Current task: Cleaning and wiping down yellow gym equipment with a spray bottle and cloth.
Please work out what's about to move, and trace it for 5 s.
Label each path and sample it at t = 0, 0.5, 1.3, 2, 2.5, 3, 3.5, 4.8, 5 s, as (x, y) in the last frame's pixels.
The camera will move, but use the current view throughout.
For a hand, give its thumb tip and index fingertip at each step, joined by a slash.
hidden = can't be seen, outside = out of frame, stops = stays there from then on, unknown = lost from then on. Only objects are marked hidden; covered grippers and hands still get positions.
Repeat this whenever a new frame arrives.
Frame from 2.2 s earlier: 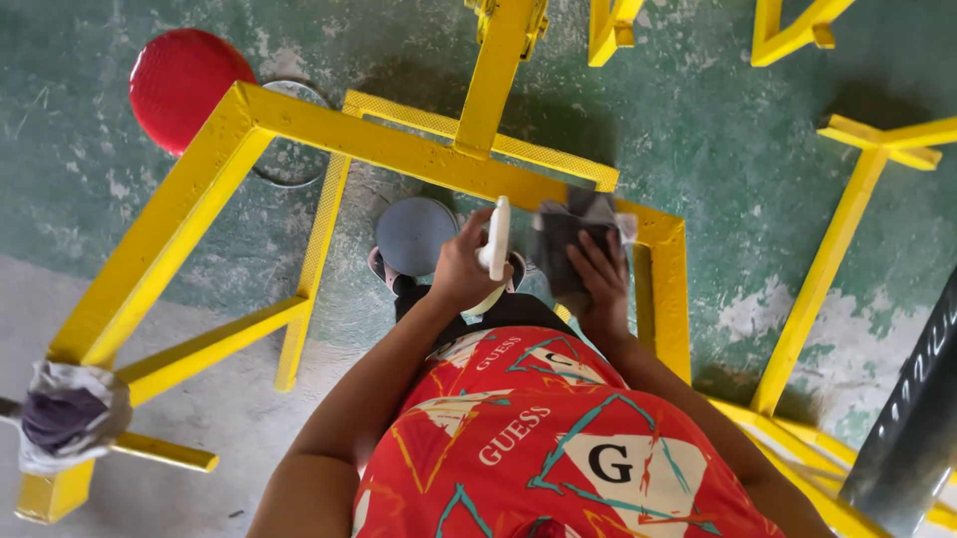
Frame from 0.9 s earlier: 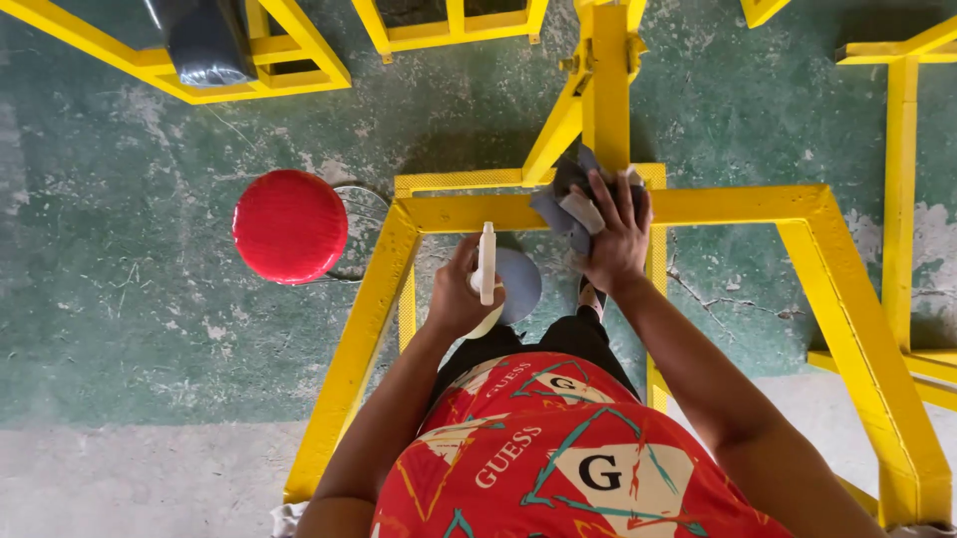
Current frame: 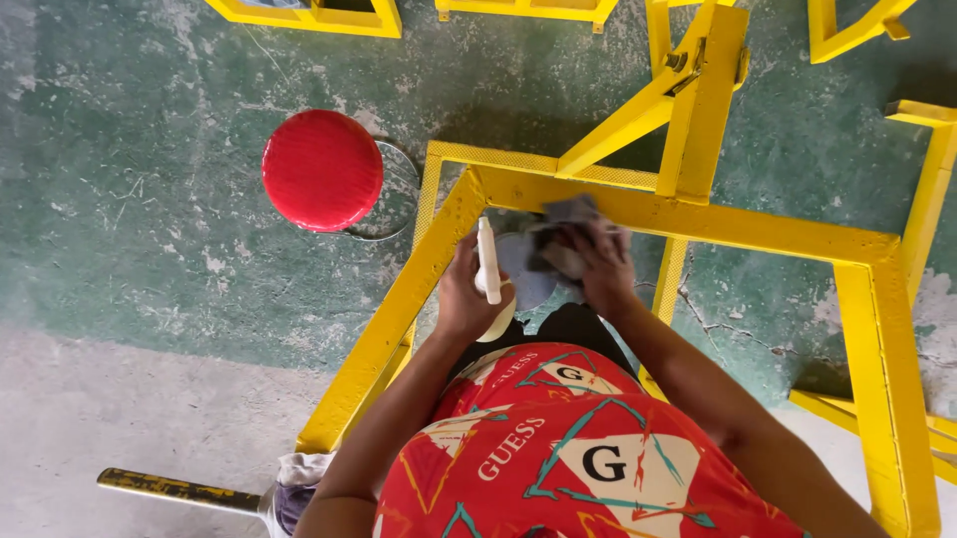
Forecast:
white spray bottle: (489, 273) (503, 273) (504, 267) (523, 253) (651, 202) (694, 141) (716, 122) (711, 89) (704, 84)
gray wiping cloth: (568, 239) (609, 233) (696, 242) (466, 171) (667, 204) (677, 142) (729, 101) (733, 106) (732, 37)
left hand: (512, 289)/(482, 235) (516, 289)/(497, 229) (515, 284)/(499, 224) (547, 266)/(515, 203) (674, 217)/(660, 145) (724, 154)/(699, 84) (742, 134)/(719, 66) (739, 91)/(699, 31) (734, 85)/(697, 24)
right hand: (581, 270)/(564, 236) (641, 205)/(613, 193) (699, 221)/(698, 210) (472, 190)/(465, 156) (680, 217)/(658, 183) (684, 161)/(676, 137) (728, 154)/(737, 88) (715, 182)/(719, 116) (707, 98)/(730, 24)

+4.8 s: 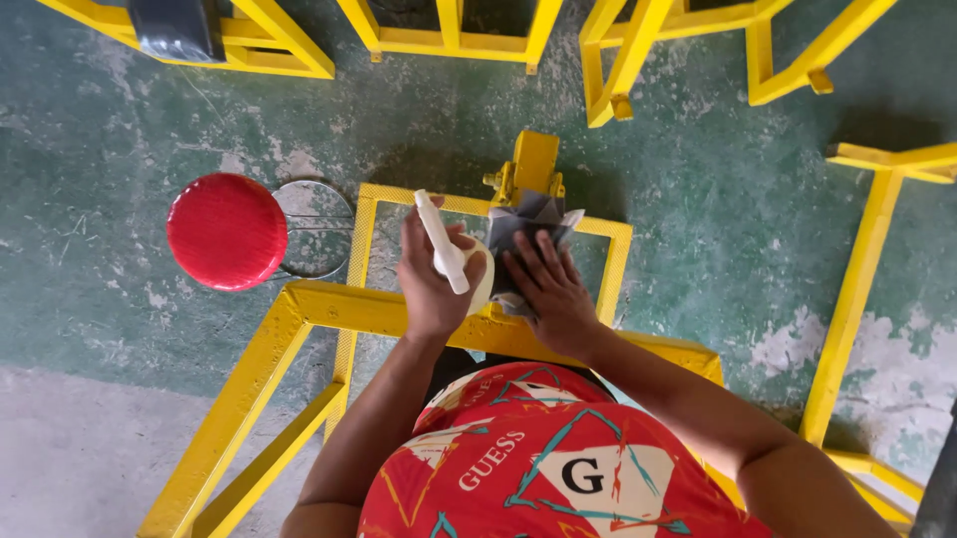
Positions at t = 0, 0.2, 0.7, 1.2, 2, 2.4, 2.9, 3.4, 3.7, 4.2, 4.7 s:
white spray bottle: (452, 257) (442, 254) (479, 258) (521, 204) (528, 189) (488, 226) (445, 299) (463, 373) (467, 407) (481, 392) (570, 418)
gray wiping cloth: (528, 239) (524, 173) (528, 176) (516, 129) (574, 178) (537, 212) (513, 230) (615, 343) (543, 339) (541, 294) (658, 335)
left hand: (481, 258)/(437, 202) (474, 254)/(431, 199) (509, 262)/(475, 200) (547, 212)/(514, 142) (551, 189)/(520, 127) (512, 231)/(468, 171) (472, 304)/(434, 243) (476, 393)/(471, 327) (480, 426)/(486, 368) (490, 410)/(492, 353) (582, 439)/(594, 380)
right hand: (517, 308)/(506, 254) (510, 225)/(516, 164) (507, 240)/(511, 185) (512, 140)/(522, 129) (564, 184)/(551, 179) (502, 252)/(540, 208) (483, 285)/(486, 240) (577, 364)/(598, 327) (507, 367)/(524, 328) (536, 308)/(558, 315) (654, 353)/(667, 346)

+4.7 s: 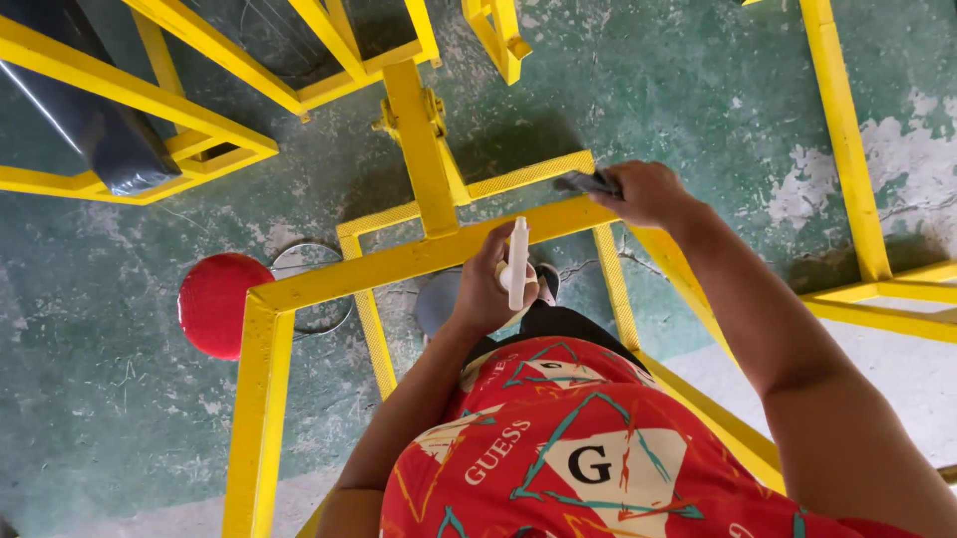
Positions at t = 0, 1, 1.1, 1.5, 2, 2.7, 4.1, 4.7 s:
white spray bottle: (516, 272) (638, 254) (643, 254) (685, 290) (717, 361) (744, 399) (604, 319) (554, 287)
gray wiping cloth: (591, 184) (707, 235) (682, 217) (703, 253) (776, 322) (831, 433) (707, 293) (628, 217)
left hand: (537, 286)/(520, 227) (646, 273)/(656, 212) (653, 267)/(660, 211) (686, 309)/(714, 253) (722, 375)/(756, 338) (735, 418)/(780, 380) (613, 337)/(628, 289) (566, 303)/(569, 252)
right hand: (592, 199)/(608, 192) (688, 253)/(702, 236) (662, 234)/(678, 226) (699, 275)/(713, 247) (726, 356)/(752, 326) (807, 449)/(831, 444) (743, 310)/(743, 309) (650, 205)/(642, 193)

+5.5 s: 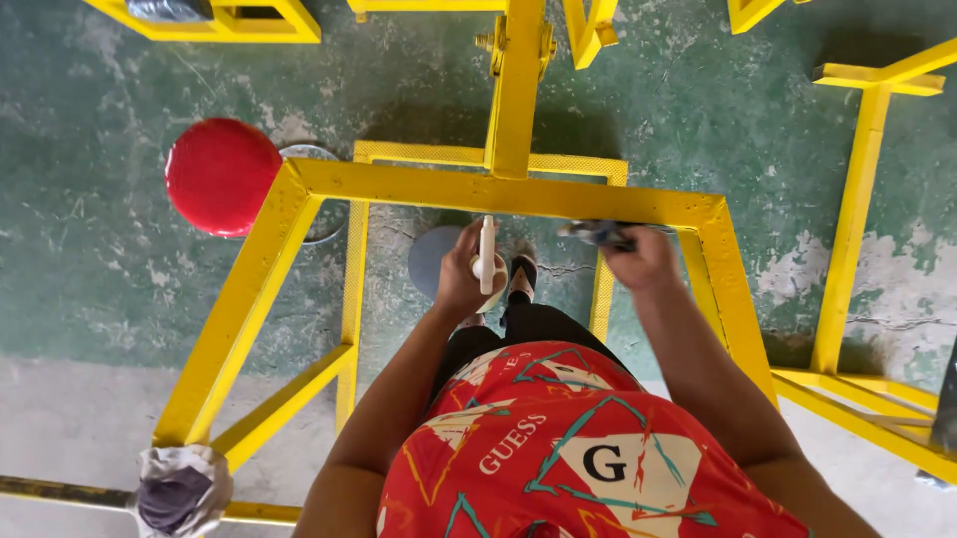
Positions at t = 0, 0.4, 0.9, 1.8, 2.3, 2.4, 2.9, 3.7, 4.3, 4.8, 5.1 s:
white spray bottle: (487, 265) (466, 270) (463, 305) (440, 276) (354, 300) (333, 314) (288, 337) (276, 374) (275, 412) (284, 436) (260, 470)
gray wiping cloth: (601, 235) (503, 248) (499, 169) (548, 202) (309, 179) (302, 184) (327, 211) (321, 246) (229, 212) (221, 367) (246, 267)
left hand: (503, 272)/(490, 222) (486, 268)/(454, 229) (485, 295)/(437, 273) (454, 273)/(418, 239) (371, 299)/(328, 269) (349, 308)/(305, 283) (306, 339)/(263, 306) (288, 372)/(250, 347) (285, 401)/(240, 395) (297, 425)/(246, 425) (275, 456)/(223, 453)
right hand: (623, 212)/(604, 200) (510, 228)/(499, 217) (521, 195)/(509, 183) (572, 236)/(550, 226) (334, 211)/(298, 204) (328, 209)/(290, 203) (319, 185)/(307, 194) (312, 220)/(307, 227) (255, 248)/(254, 211) (266, 366)/(212, 386) (279, 295)/(233, 273)

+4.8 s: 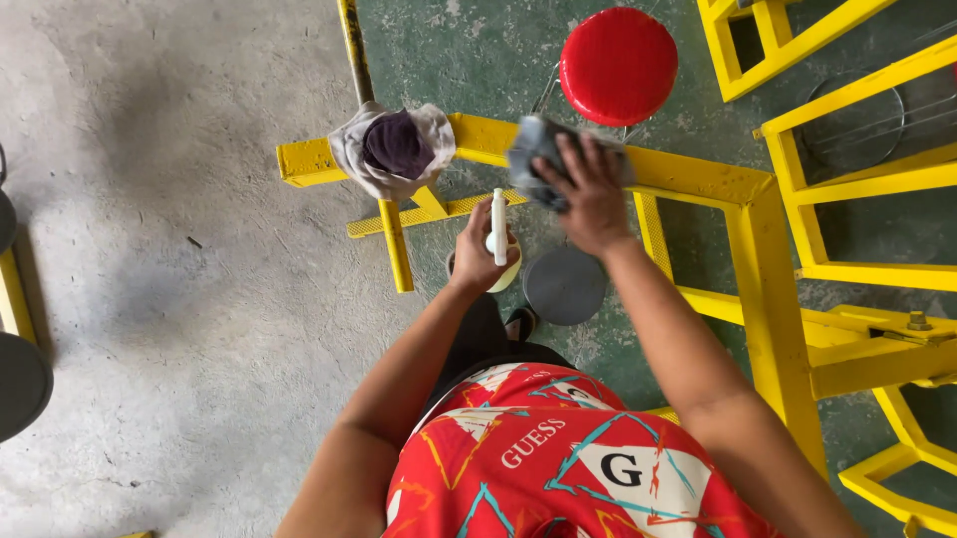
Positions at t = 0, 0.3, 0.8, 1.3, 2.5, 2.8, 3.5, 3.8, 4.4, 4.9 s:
white spray bottle: (499, 239) (474, 233) (369, 196) (333, 195) (372, 207) (345, 192) (397, 181) (385, 177) (434, 178) (428, 170)
gray wiping cloth: (553, 161) (662, 162) (422, 111) (414, 103) (529, 166) (446, 173) (536, 125) (390, 125) (549, 132) (413, 118)
left hand: (517, 250)/(499, 199) (496, 244)/(481, 192) (383, 213)/(365, 144) (340, 217)/(353, 150) (381, 224)/(393, 163) (365, 203)/(352, 143) (417, 187)/(400, 131) (411, 179)/(379, 131) (453, 180)/(428, 138) (450, 173)/(413, 133)
right hand: (554, 199)/(538, 160) (628, 193)/(656, 153) (401, 154)/(409, 114) (409, 138)/(420, 91) (553, 152)/(533, 143) (468, 154)/(458, 158) (521, 133)/(548, 124) (394, 134)/(417, 125) (512, 115)/(525, 146) (418, 127)/(441, 135)

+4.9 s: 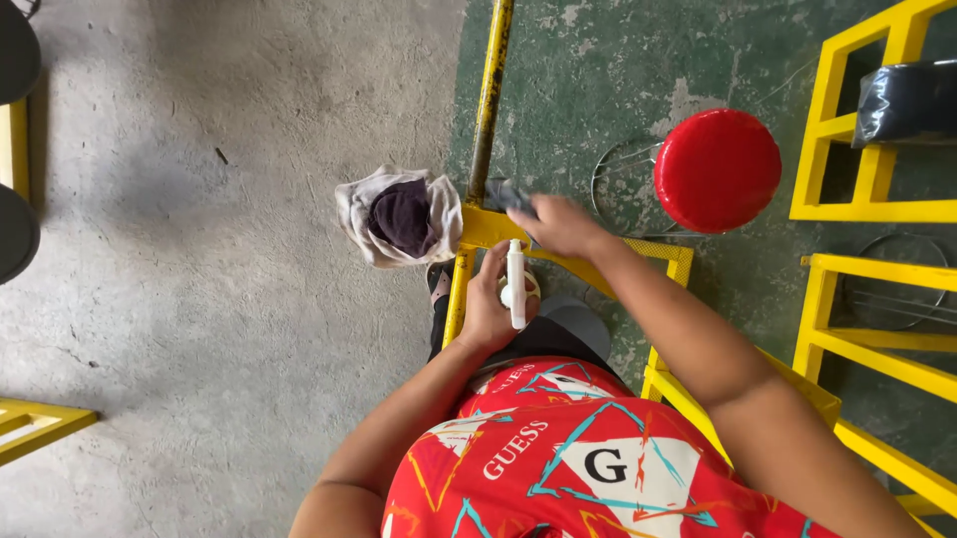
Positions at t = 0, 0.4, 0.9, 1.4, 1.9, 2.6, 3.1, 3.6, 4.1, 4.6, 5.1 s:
white spray bottle: (516, 288) (448, 301) (385, 338) (354, 378) (373, 380) (384, 370) (367, 361) (357, 308) (384, 264) (333, 187) (293, 153)
gray wiping cloth: (511, 199) (505, 236) (447, 304) (429, 347) (451, 300) (454, 276) (445, 289) (444, 228) (641, 258) (523, 198) (484, 204)
white and purple cloth bundle: (401, 217) (401, 217) (401, 217) (401, 217) (401, 217) (401, 217) (401, 217) (402, 211) (582, 249) (509, 221) (430, 192)
left hand: (537, 303)/(514, 241) (469, 307)/(440, 248) (405, 349)/(377, 291) (365, 390)/(357, 328) (384, 394)/(378, 335) (403, 386)/(391, 329) (378, 382)/(376, 317) (368, 331)/(368, 256) (394, 288)/(404, 207) (346, 215)/(357, 137) (292, 183)/(330, 114)
right hand: (515, 216)/(531, 221) (514, 277)/(507, 233) (447, 356)/(435, 323) (421, 378)/(422, 341) (448, 298)/(461, 267) (435, 305)/(455, 265) (432, 308)/(444, 272) (431, 241)/(451, 228) (614, 261)/(649, 261) (504, 218)/(546, 187) (450, 196)/(502, 195)

